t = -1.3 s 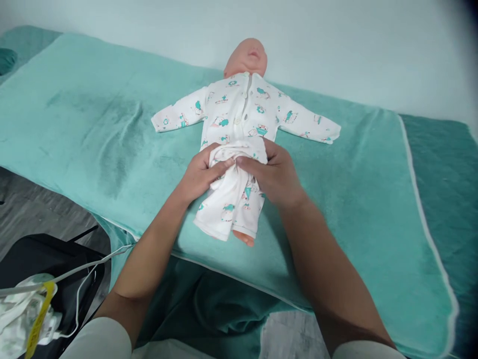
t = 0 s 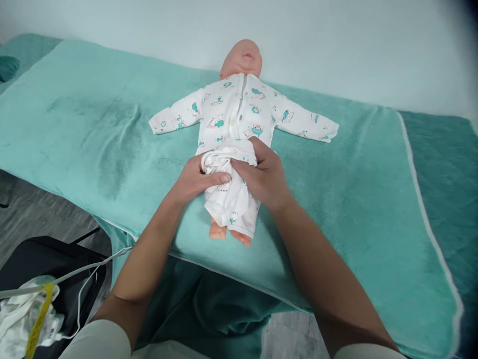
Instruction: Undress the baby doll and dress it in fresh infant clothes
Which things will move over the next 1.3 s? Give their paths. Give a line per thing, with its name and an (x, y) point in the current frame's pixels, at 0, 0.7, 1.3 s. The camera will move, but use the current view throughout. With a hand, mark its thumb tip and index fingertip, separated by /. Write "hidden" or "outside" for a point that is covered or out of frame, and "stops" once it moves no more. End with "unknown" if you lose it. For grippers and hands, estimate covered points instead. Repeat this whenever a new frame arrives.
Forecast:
white patterned baby pants: (231, 189) (228, 197) (247, 245)
left hand: (230, 179)/(226, 166) (229, 176)/(221, 177) (228, 253)/(230, 236)
right hand: (229, 159)/(244, 164) (227, 180)/(229, 179) (232, 198)/(232, 199)

